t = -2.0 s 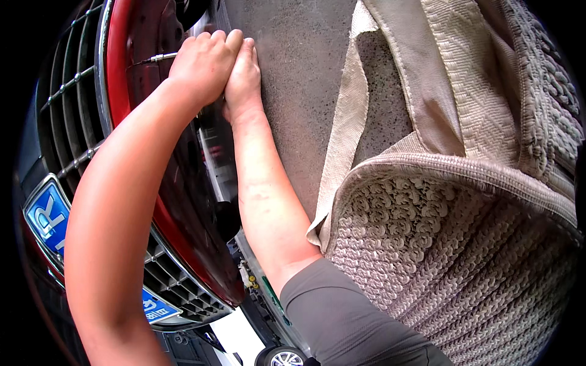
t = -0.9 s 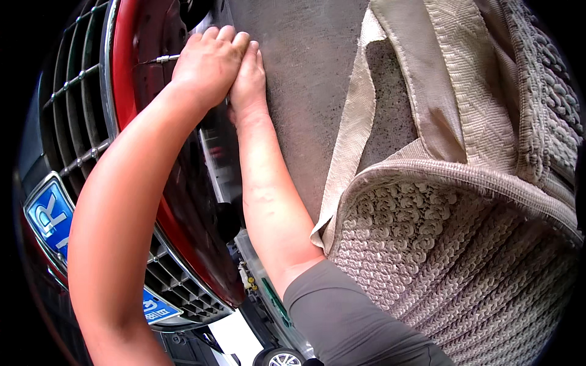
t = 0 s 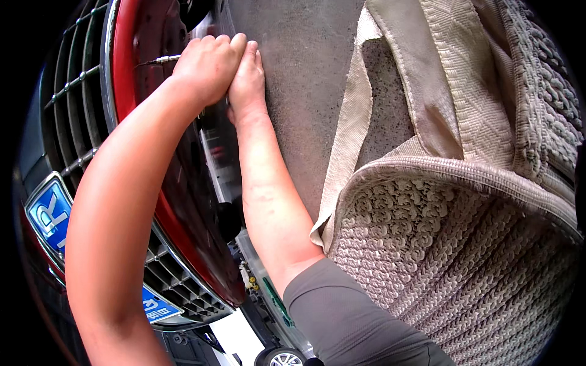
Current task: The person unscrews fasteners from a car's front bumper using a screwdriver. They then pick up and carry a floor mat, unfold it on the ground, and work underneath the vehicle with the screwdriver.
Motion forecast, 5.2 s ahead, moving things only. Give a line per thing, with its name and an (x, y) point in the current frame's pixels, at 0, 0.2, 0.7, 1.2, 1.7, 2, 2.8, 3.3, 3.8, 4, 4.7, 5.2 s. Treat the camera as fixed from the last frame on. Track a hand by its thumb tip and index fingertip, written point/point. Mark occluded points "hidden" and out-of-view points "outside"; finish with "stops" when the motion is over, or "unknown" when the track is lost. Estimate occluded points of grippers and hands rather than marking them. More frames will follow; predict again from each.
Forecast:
black-handled screwdriver: (172, 59) (175, 57) (173, 58) (175, 57) (217, 51) (246, 50) (214, 52) (207, 50) (207, 50) (209, 48) (205, 50) (210, 48)
left hand: (237, 54)/(239, 43) (238, 55)/(229, 55) (230, 59)/(233, 46) (236, 55)/(237, 42) (236, 58)/(230, 55) (228, 67)/(233, 45) (112, 84)/(119, 74) (115, 43)/(144, 71) (113, 43)/(144, 66) (113, 43)/(146, 66) (102, 45)/(144, 59) (105, 48)/(139, 61)
right hand: (261, 42)/(237, 44) (261, 40)/(241, 40) (260, 40)/(239, 41) (259, 41)/(239, 42) (259, 41)/(238, 43) (264, 39)/(242, 31) (255, 47)/(248, 38) (252, 46)/(246, 39) (250, 40)/(243, 36) (249, 40)/(242, 36) (240, 32)/(231, 41) (247, 41)/(243, 34)

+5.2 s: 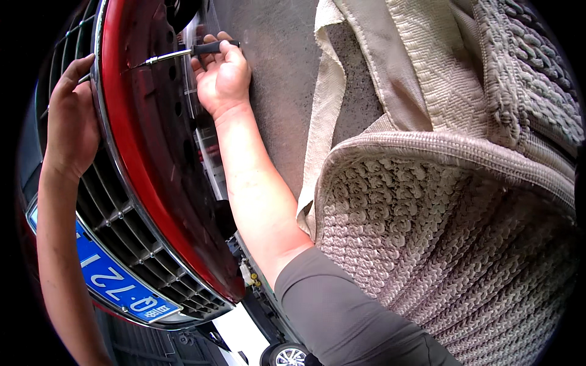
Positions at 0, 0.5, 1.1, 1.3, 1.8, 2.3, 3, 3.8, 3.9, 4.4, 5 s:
left hand: (90, 61)/(123, 70) (84, 61)/(123, 68) (87, 62)/(123, 69) (86, 65)/(116, 65) (82, 67)/(117, 64) (82, 66)/(117, 61) (90, 59)/(124, 68) (86, 62)/(122, 68) (85, 62)/(122, 68) (107, 53)/(133, 66) (129, 61)/(138, 77)
right hand: (226, 42)/(222, 35) (216, 40)/(211, 40) (220, 37)/(214, 41) (226, 44)/(220, 39) (220, 42)/(218, 39) (216, 37)/(211, 46) (225, 42)/(222, 36) (231, 41)/(223, 36) (231, 42)/(223, 36) (221, 36)/(217, 36) (226, 46)/(223, 48)

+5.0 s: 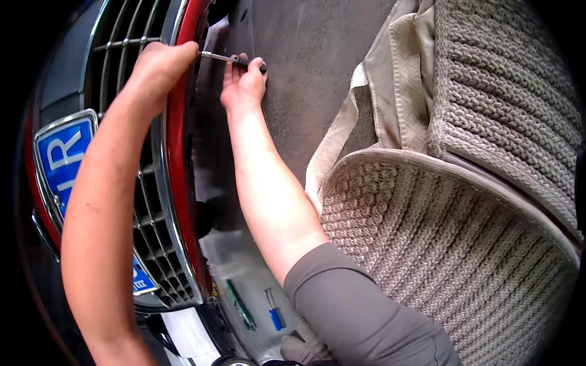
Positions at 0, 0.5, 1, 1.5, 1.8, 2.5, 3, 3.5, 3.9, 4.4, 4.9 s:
left hand: (198, 41)/(194, 58) (182, 28)/(195, 46) (171, 22)/(195, 42) (154, 25)/(182, 27) (160, 24)/(189, 33) (141, 34)/(171, 28) (149, 30)/(178, 32) (144, 33)/(174, 28) (150, 30)/(179, 29) (160, 25)/(188, 37) (145, 26)/(179, 36)

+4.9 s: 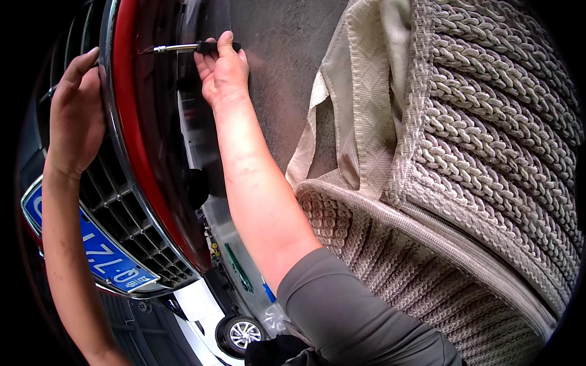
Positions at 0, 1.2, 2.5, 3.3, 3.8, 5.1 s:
left hand: (79, 61)/(121, 52) (99, 51)/(133, 56) (94, 55)/(131, 53) (94, 57)/(129, 51) (101, 53)/(134, 53) (100, 50)/(134, 53)
right hand: (231, 31)/(224, 39) (239, 40)/(228, 37) (220, 36)/(221, 40) (225, 33)/(221, 40) (238, 33)/(236, 27) (236, 39)/(232, 33)

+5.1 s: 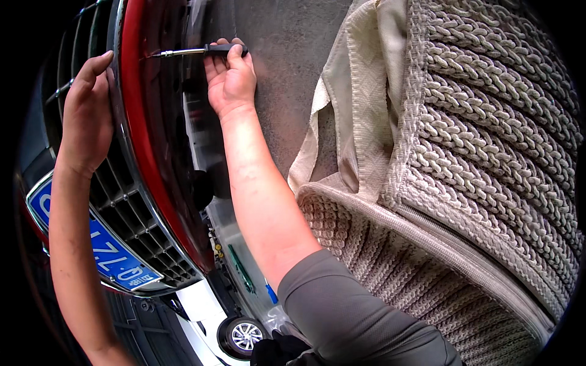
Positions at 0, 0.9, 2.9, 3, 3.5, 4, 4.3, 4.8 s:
right hand: (241, 44)/(237, 38) (238, 40)/(230, 40) (226, 33)/(223, 39) (225, 34)/(222, 39) (232, 40)/(241, 32) (227, 34)/(226, 40) (227, 33)/(228, 39) (239, 38)/(237, 34)

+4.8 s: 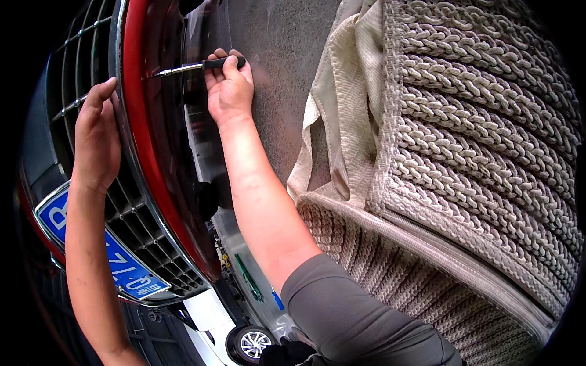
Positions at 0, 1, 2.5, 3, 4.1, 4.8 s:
left hand: (104, 84)/(136, 80) (115, 75)/(142, 76) (113, 81)/(136, 78) (99, 82)/(131, 74) (103, 78)/(138, 76) (107, 75)/(141, 76)
right hand: (235, 54)/(233, 50) (228, 54)/(230, 51) (239, 64)/(237, 54) (240, 61)/(237, 52) (221, 57)/(222, 63) (224, 55)/(226, 57)

